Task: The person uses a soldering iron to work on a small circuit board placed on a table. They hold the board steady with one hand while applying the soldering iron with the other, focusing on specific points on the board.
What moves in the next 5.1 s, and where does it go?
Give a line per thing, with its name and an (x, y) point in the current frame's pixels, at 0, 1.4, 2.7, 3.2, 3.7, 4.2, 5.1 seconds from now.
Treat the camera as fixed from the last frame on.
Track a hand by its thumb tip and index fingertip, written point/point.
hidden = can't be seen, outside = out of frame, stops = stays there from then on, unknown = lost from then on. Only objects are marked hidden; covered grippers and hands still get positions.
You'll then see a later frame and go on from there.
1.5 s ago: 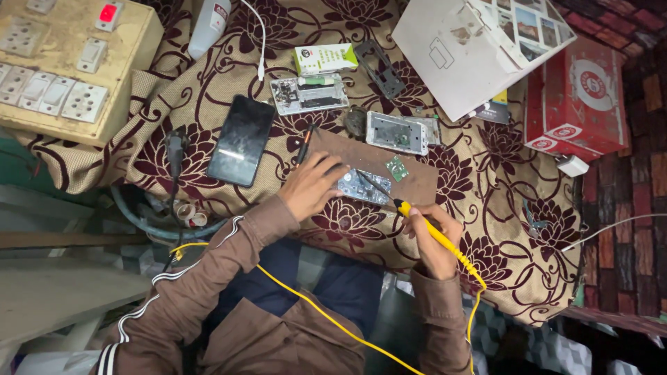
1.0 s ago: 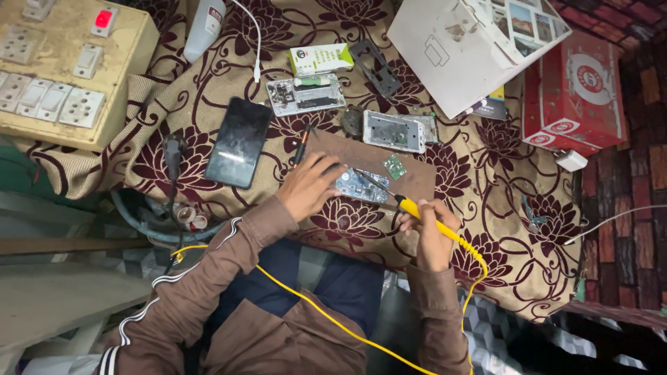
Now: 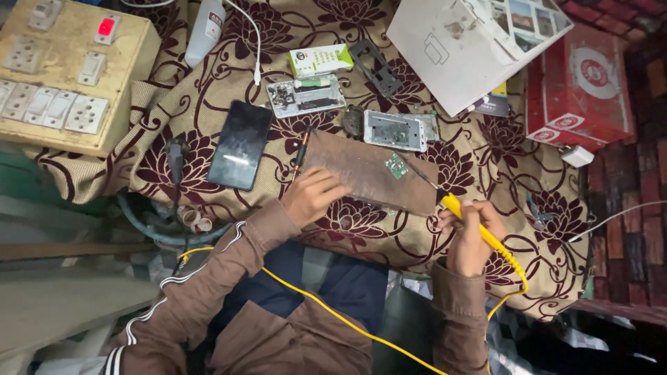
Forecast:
yellow soldering iron: (467, 218) (446, 221) (431, 228) (428, 231) (427, 232) (427, 230) (445, 229)
blue circuit board: (360, 198) (349, 176) (351, 176) (349, 176) (350, 176) (351, 176) (357, 169)
left hand: (330, 198)/(346, 187) (335, 189)/(336, 161) (335, 190)/(337, 172) (334, 189)/(336, 172) (335, 191)/(337, 172) (335, 190)/(338, 173) (349, 180)/(346, 149)
right hand: (468, 202)/(460, 206) (438, 206)/(432, 211) (422, 210)/(418, 222) (417, 212)/(418, 227) (419, 215)/(417, 228) (419, 214)/(419, 223) (437, 213)/(432, 222)

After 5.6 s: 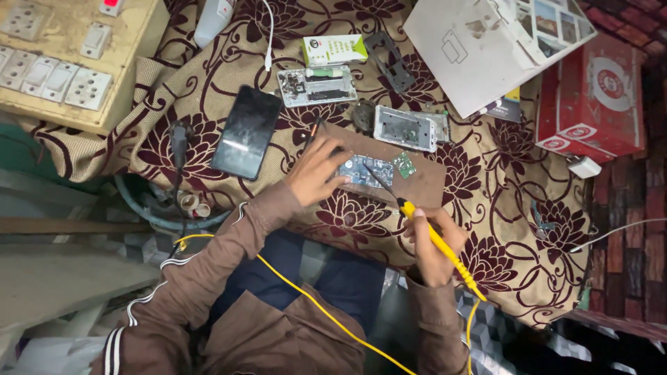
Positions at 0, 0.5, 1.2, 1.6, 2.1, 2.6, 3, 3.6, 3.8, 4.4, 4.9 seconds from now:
yellow soldering iron: (424, 226) (413, 220) (423, 217) (427, 219) (413, 220) (402, 222) (398, 227) (400, 227) (401, 227) (411, 225) (415, 225)
right hand: (419, 212)/(413, 213) (407, 204)/(400, 212) (417, 198)/(409, 208) (422, 202)/(414, 208) (407, 204)/(400, 207) (396, 208)/(392, 209) (391, 211)/(392, 212) (395, 209)/(390, 215) (395, 210)/(394, 213) (405, 209)/(398, 215) (411, 207)/(403, 213)

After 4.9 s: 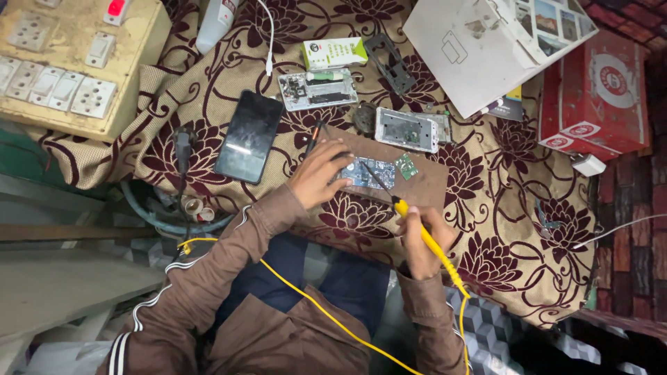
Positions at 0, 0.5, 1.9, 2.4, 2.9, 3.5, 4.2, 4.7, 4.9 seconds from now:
yellow soldering iron: (417, 226) (410, 226) (438, 233) (436, 232) (444, 232) (449, 235) (445, 230) (454, 235) (456, 236)
right hand: (413, 208)/(405, 214) (404, 210)/(400, 215) (432, 217)/(426, 228) (430, 214)/(424, 227) (437, 214)/(432, 224) (441, 216)/(435, 227) (439, 213)/(434, 221) (446, 217)/(442, 227) (450, 217)/(442, 229)

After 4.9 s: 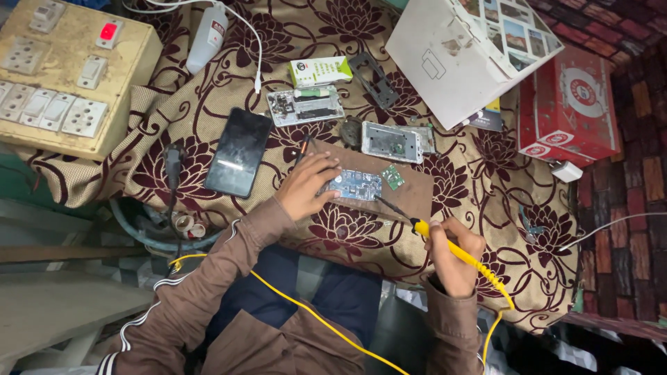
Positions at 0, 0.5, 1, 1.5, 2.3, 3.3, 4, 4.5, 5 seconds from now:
yellow soldering iron: (443, 243) (443, 243) (444, 243) (445, 244) (437, 242) stops
right hand: (436, 225)/(430, 237) (433, 224)/(428, 238) (435, 224)/(430, 233) (436, 225)/(431, 236) (430, 224)/(426, 234) (418, 227)/(419, 230) (421, 222)/(422, 230) stops

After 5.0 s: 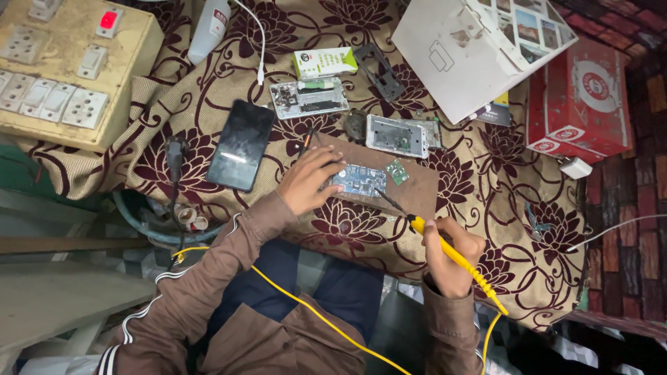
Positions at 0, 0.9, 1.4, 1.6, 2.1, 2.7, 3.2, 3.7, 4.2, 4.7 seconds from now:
yellow soldering iron: (438, 241) (434, 240) (428, 241) (430, 241) (442, 234) (437, 236) (453, 235) stops
right hand: (430, 220)/(429, 230) (426, 219)/(427, 228) (415, 228)/(418, 227) (419, 230)/(422, 227) (429, 227)/(434, 218) (424, 229)/(427, 220) (445, 217)/(438, 223) stops

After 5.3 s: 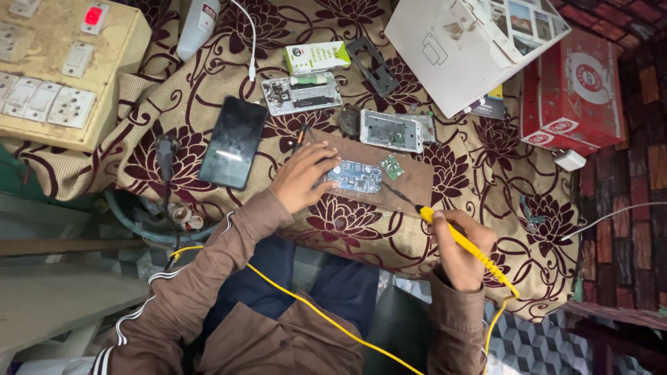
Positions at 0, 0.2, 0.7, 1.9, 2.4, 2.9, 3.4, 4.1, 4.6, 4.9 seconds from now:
yellow soldering iron: (447, 229) (448, 228) (441, 229) (441, 226) (440, 227) (440, 228) (442, 226) (435, 227) stops

